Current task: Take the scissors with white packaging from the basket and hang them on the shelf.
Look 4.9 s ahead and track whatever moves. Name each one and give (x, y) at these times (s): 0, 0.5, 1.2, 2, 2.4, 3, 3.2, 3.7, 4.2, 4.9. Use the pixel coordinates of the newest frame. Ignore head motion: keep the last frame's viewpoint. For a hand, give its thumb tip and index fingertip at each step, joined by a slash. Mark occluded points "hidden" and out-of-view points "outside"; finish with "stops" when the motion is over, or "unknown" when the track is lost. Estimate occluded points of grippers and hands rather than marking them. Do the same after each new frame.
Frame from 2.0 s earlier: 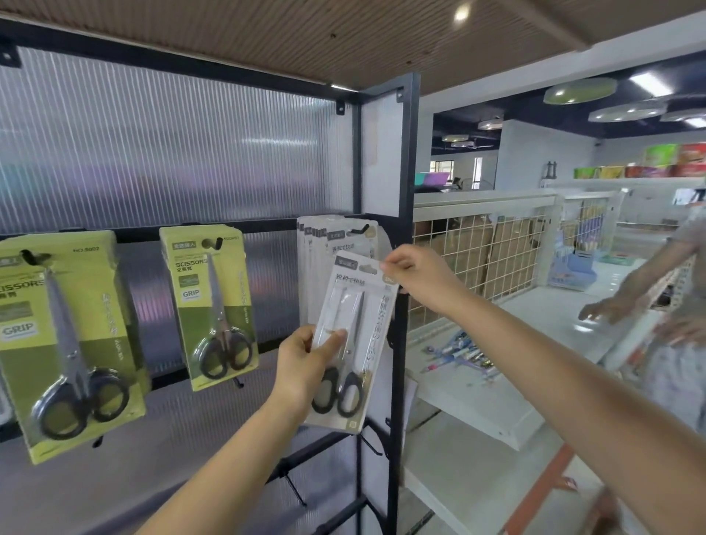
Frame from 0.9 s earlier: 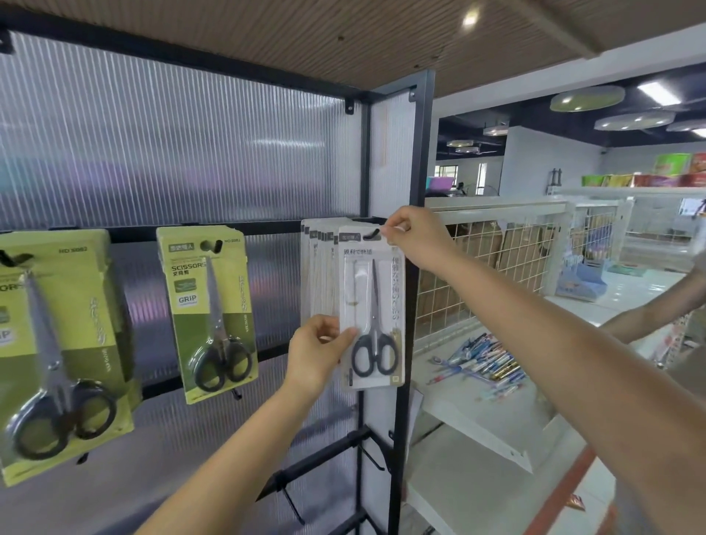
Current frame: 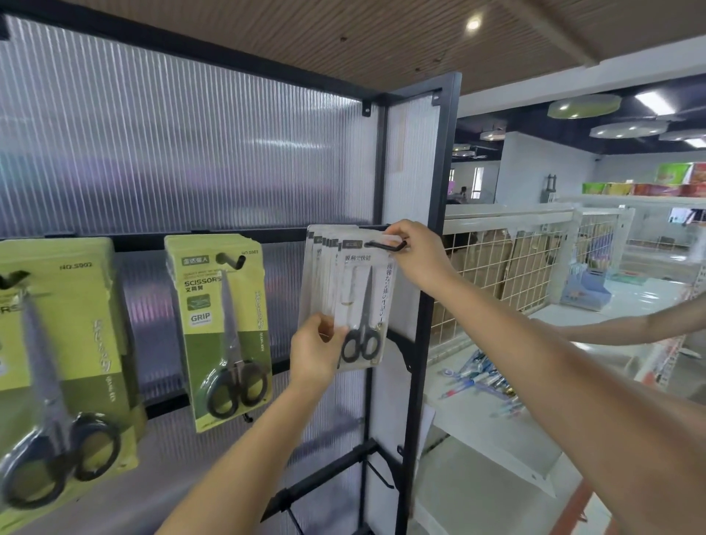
white scissors pack with gold trim: hidden hidden hidden outside outside outside outside outside outside (467, 509)
white scissors pack with orange stripe: hidden hidden hidden outside outside outside outside outside outside (559, 511)
left hand: (342, 322)/(336, 329) (343, 328)/(335, 326) (540, 505)/(514, 463) outside outside outside outside outside outside (465, 482)/(458, 496)
right hand: (396, 248)/(383, 237) (394, 248)/(392, 227) (589, 467)/(584, 432) outside outside outside outside outside outside (582, 472)/(571, 478)

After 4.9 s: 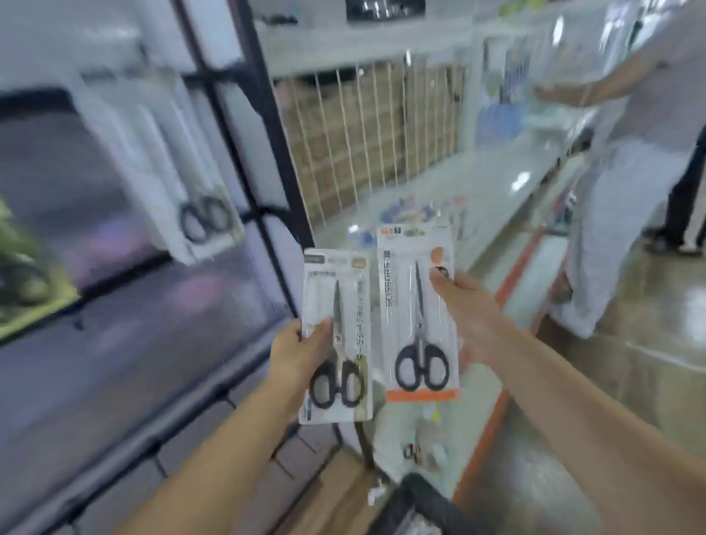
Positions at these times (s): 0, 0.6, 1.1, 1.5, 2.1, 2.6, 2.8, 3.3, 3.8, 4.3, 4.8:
white scissors pack with gold trim: (336, 336) (213, 315) (162, 180) (182, 163) (182, 175) (181, 162) (183, 167) (177, 167) stops
white scissors pack with orange stripe: (419, 312) (330, 275) (281, 174) (273, 149) (279, 157) (266, 160) (259, 163) (192, 275) outside hidden hidden
left hand: (331, 316)/(329, 329) (193, 295)/(196, 312) (126, 151)/(131, 186) (158, 146)/(145, 168) (156, 153)/(166, 180) (162, 157)/(166, 177) (163, 158)/(161, 177) (100, 271)/(102, 309) outside unknown
right hand: (432, 271)/(433, 283) (341, 189)/(346, 201) (278, 92)/(293, 126) (277, 78)/(291, 119) (281, 92)/(298, 120) (266, 102)/(273, 127) (261, 106)/(268, 129) (194, 206)/(201, 225) outside unknown

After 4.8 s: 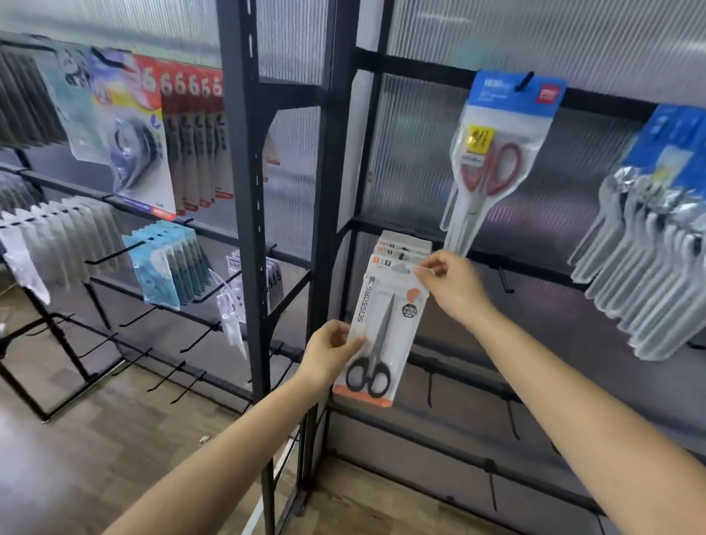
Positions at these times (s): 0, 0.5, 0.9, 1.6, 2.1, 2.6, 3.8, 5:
white scissors pack with orange stripe: (383, 329) (384, 314) (389, 293) (393, 289) (402, 303) stops
left hand: (363, 335)/(357, 337) (363, 317)/(365, 313) (368, 302)/(372, 309) (371, 298)/(365, 284) (591, 507)/(571, 453) outside outside outside
right hand: (416, 266)/(416, 269) (417, 257)/(416, 261) (410, 301)/(420, 262) (423, 319)/(428, 269) outside unknown

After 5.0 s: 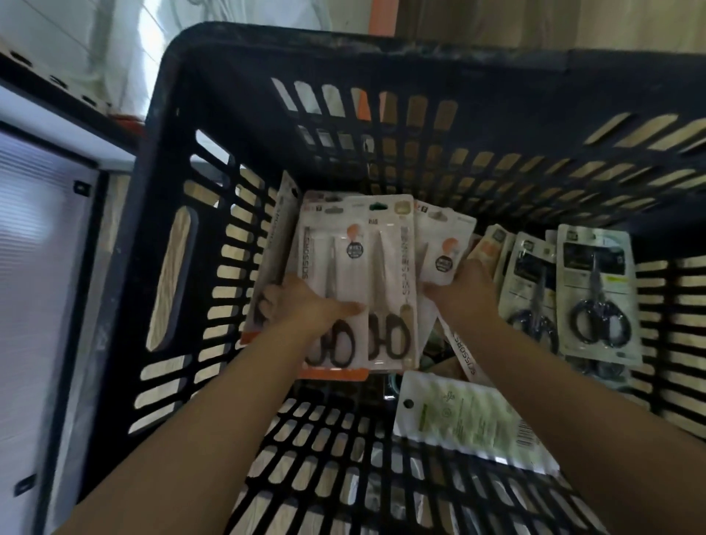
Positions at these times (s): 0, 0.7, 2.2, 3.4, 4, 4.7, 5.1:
white scissors pack with orange stripe: (434, 274) (464, 263) hidden hidden hidden hidden hidden
left hand: (358, 302)/(291, 275) (308, 282)/(306, 271) unknown
right hand: (421, 278)/(432, 276) (484, 241)/(484, 263) unknown

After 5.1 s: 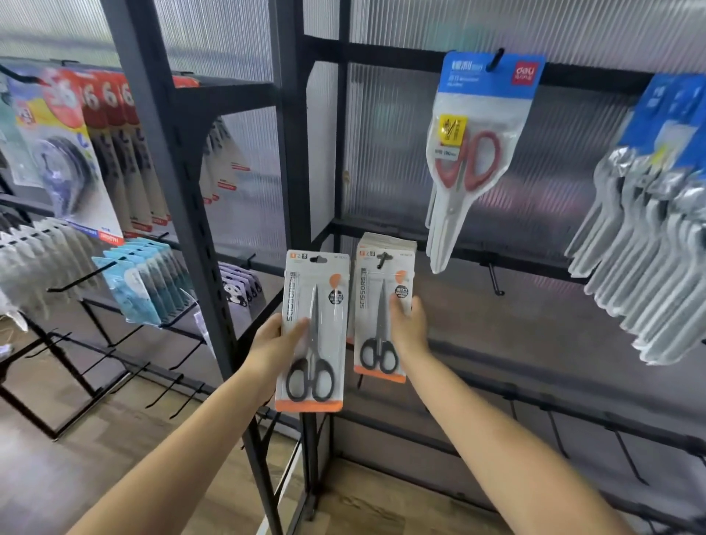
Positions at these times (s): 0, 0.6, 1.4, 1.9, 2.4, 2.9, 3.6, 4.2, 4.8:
white scissors pack with orange stripe: (314, 331) (326, 352) (364, 338) (367, 324) (372, 301) (368, 304) (370, 307) hidden hidden
left hand: (306, 315)/(306, 317) (321, 334)/(320, 336) (345, 346)/(333, 348) (347, 333)/(341, 335) (356, 310)/(351, 312) (345, 303)/(339, 299) outside outside outside
right hand: (396, 294)/(394, 304) (402, 301)/(418, 280) (396, 262)/(396, 267) (399, 278)/(396, 269) (406, 327)/(405, 275) (399, 291)/(406, 247) outside outside outside

